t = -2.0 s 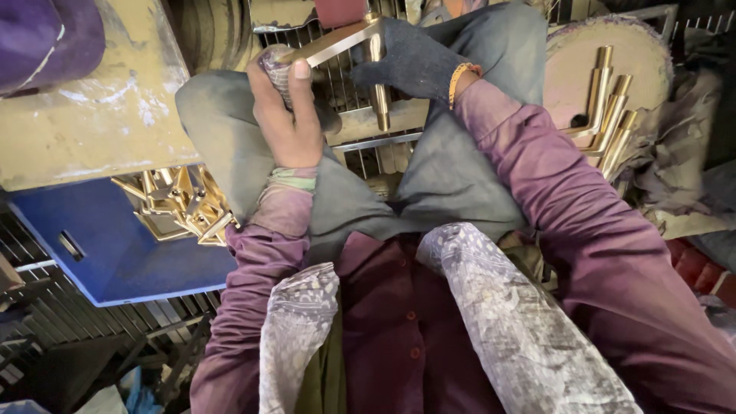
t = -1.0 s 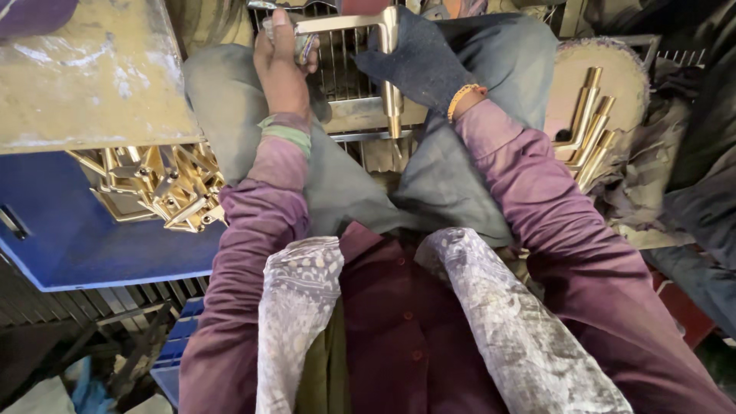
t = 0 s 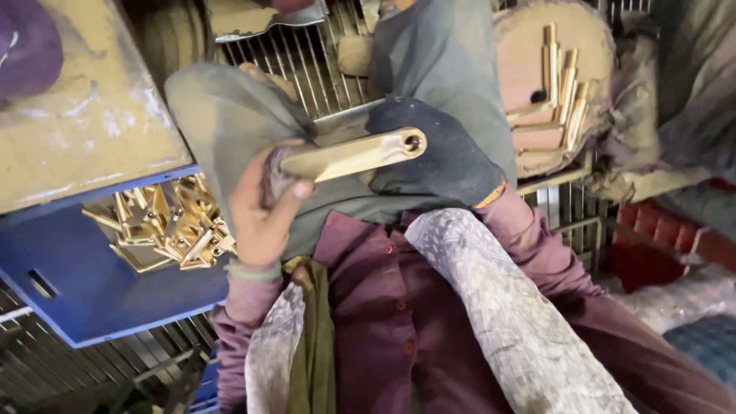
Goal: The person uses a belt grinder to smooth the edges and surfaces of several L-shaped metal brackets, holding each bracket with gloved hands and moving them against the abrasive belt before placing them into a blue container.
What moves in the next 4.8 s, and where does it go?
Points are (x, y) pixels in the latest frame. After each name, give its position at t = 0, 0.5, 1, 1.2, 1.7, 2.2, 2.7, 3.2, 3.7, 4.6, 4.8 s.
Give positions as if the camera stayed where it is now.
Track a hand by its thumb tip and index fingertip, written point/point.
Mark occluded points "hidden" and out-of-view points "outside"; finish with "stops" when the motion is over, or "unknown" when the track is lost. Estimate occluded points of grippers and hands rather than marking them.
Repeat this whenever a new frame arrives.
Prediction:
L-shaped brass bracket: (362, 154) (356, 151) (320, 31) (317, 22) (310, 12) (311, 13) (310, 19) (339, 37) (363, 147) (317, 18) (316, 14)
small folded patterned cloth pad: (279, 175) (272, 176) (249, 62) (247, 48) (239, 41) (257, 45) (274, 47) (311, 57) (282, 179) (253, 55) (252, 46)
left hand: (308, 180)/(290, 139) (301, 188)/(287, 146) (244, 55)/(254, 47) (244, 39)/(254, 38) (234, 27)/(246, 30) (232, 22)/(253, 31) (250, 26)/(260, 35) (286, 22)/(310, 32) (312, 192)/(297, 150) (232, 32)/(254, 35) (227, 24)/(250, 27)
right hand: (380, 182)/(377, 125) (380, 159)/(366, 116) (339, 71)/(335, 39) (330, 71)/(333, 43) (324, 56)/(341, 46) (318, 53)/(333, 42) (307, 58)/(331, 55) (303, 79)/(317, 47) (394, 141)/(382, 106) (330, 52)/(341, 37) (325, 46)/(337, 44)

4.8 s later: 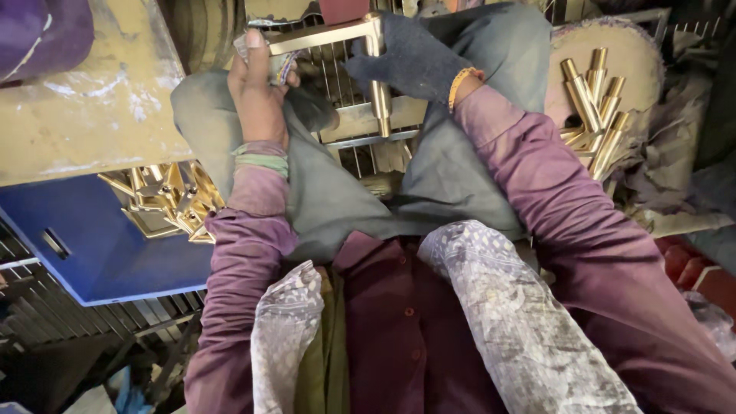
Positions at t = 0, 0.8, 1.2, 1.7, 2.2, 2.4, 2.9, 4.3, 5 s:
L-shaped brass bracket: (345, 32) (347, 30) (338, 104) (368, 194) (377, 209) (378, 206) (384, 209) (405, 43) (368, 32)
small folded patterned cloth pad: (274, 60) (278, 57) (273, 102) (293, 163) (284, 201) (283, 202) (294, 200) (343, 65) (312, 66)
left hand: (249, 36)/(273, 38) (252, 30)/(272, 45) (237, 79)/(274, 65) (279, 164)/(307, 134) (300, 220)/(302, 164) (307, 225)/(303, 165) (326, 228)/(310, 164) (340, 62)/(350, 52) (308, 59)/(313, 48)
right hand: (351, 68)/(364, 66) (352, 66)/(365, 57) (364, 156)/(369, 107) (376, 234)/(384, 197) (388, 234)/(392, 199) (392, 233)/(396, 193) (401, 232)/(406, 191) (400, 63)/(403, 68) (369, 48)/(378, 50)

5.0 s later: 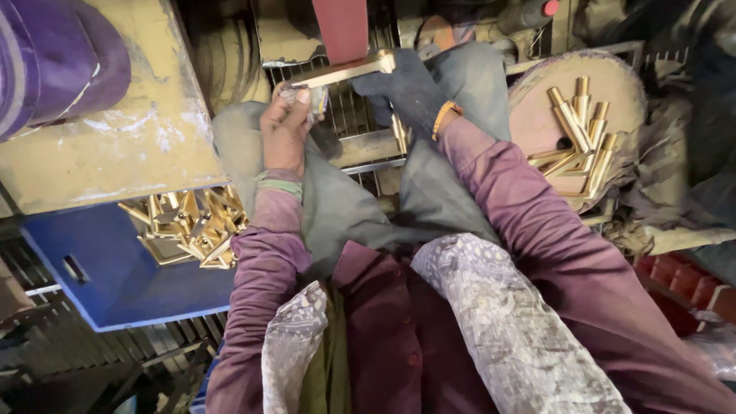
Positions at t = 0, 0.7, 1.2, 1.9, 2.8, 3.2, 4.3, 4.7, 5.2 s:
L-shaped brass bracket: (357, 69) (357, 63) (394, 59) (371, 54) (371, 57) (373, 53) (392, 54) (360, 55) (347, 49)
small folded patterned cloth pad: (308, 99) (309, 95) (342, 86) (323, 86) (321, 87) (323, 82) (343, 83) (313, 86) (301, 80)
left hand: (304, 94)/(309, 84) (302, 90)/(307, 80) (339, 81)/(348, 76) (315, 80)/(319, 73) (314, 82)/(319, 77) (317, 76)/(322, 70) (338, 76)/(345, 72) (307, 80)/(313, 77) (293, 73)/(298, 67)
right hand: (358, 83)/(366, 84) (354, 80)/(364, 84) (388, 76)/(400, 78) (369, 68)/(376, 73) (367, 67)/(374, 70) (370, 65)/(378, 68) (383, 67)/(391, 70) (357, 69)/(367, 72) (343, 62)/(352, 66)

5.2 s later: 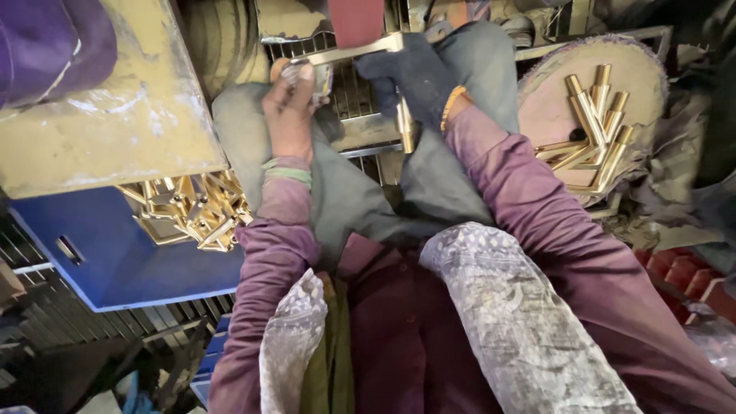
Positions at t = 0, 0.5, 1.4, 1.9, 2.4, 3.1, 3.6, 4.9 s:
L-shaped brass bracket: (366, 48) (394, 47) (417, 181) (416, 238) (409, 178) (411, 73) (377, 75) (406, 56)
small folded patterned cloth pad: (314, 79) (337, 77) (338, 180) (340, 251) (341, 206) (356, 99) (326, 102) (350, 84)
left hand: (306, 72)/(311, 65) (331, 71)/(337, 63) (363, 201)/(362, 164) (365, 270)/(363, 230) (367, 228)/(360, 190) (352, 93)/(360, 83) (321, 100)/(328, 92) (343, 78)/(348, 71)
right hand: (362, 65)/(372, 69) (388, 66)/(398, 66) (437, 206)/(442, 178) (435, 239)/(429, 217) (421, 175)/(425, 154) (405, 94)/(408, 96) (374, 96)/(385, 100) (402, 72)/(404, 77)

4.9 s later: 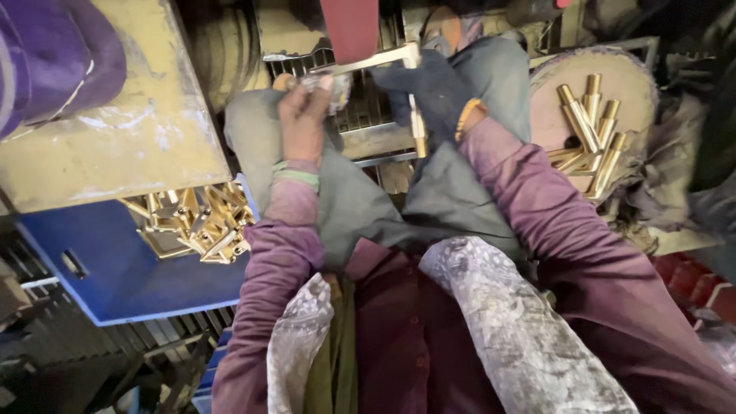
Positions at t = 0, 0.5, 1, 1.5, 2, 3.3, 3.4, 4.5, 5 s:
L-shaped brass bracket: (382, 58) (391, 45) (367, 55) (381, 187) (362, 230) (353, 77) (353, 77) (339, 72) (347, 77)
small folded patterned cloth pad: (331, 90) (339, 80) (317, 92) (332, 158) (306, 189) (328, 88) (329, 89) (317, 85) (328, 84)
left hand: (324, 84)/(329, 78) (331, 75)/(338, 72) (310, 86)/(316, 80) (335, 169)/(350, 147) (306, 197)/(323, 176) (315, 70)/(322, 64) (315, 71)/(322, 65) (305, 69)/(312, 66) (312, 61)/(321, 60)
right hand: (379, 73)/(381, 78) (386, 65)/(394, 73) (381, 90)/(372, 83) (381, 259)/(378, 237) (401, 272)/(387, 249) (376, 77)/(383, 65) (376, 76)/(383, 64) (359, 72)/(368, 63) (370, 80)/(377, 72)

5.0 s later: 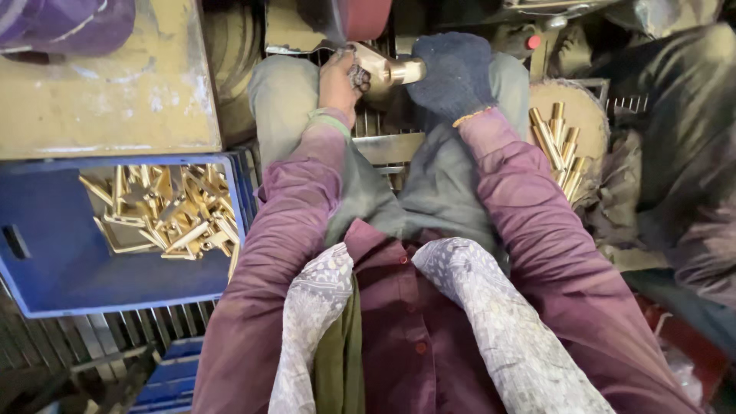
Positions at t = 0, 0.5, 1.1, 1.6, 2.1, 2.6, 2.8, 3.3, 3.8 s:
L-shaped brass bracket: (382, 69) (427, 194) (227, 251) hidden hidden hidden hidden hidden hidden
L-shaped brass bracket: (572, 186) (572, 186) (572, 186) (572, 186) (568, 205) (569, 229) (634, 213) (429, 148) (387, 152)
small folded patterned cloth pad: (358, 76) (382, 154) (156, 286) (156, 237) (212, 181) (264, 160) (320, 148) (370, 165) (346, 170)
left hand: (348, 51)/(355, 52) (388, 168)/(398, 135) (183, 274)/(164, 257) (151, 207)/(147, 201) (207, 181)/(210, 181) (252, 148)/(260, 139) (312, 133)/(314, 136) (349, 153)/(381, 146) (346, 155)/(364, 151)
right hand: (410, 72)/(418, 65) (464, 177)/(455, 162) (551, 163)/(568, 152) (559, 217)/(574, 212) (559, 228)/(557, 221) (617, 247)/(622, 240) outside/(724, 228) (498, 181)/(494, 160) (429, 200)/(428, 167)

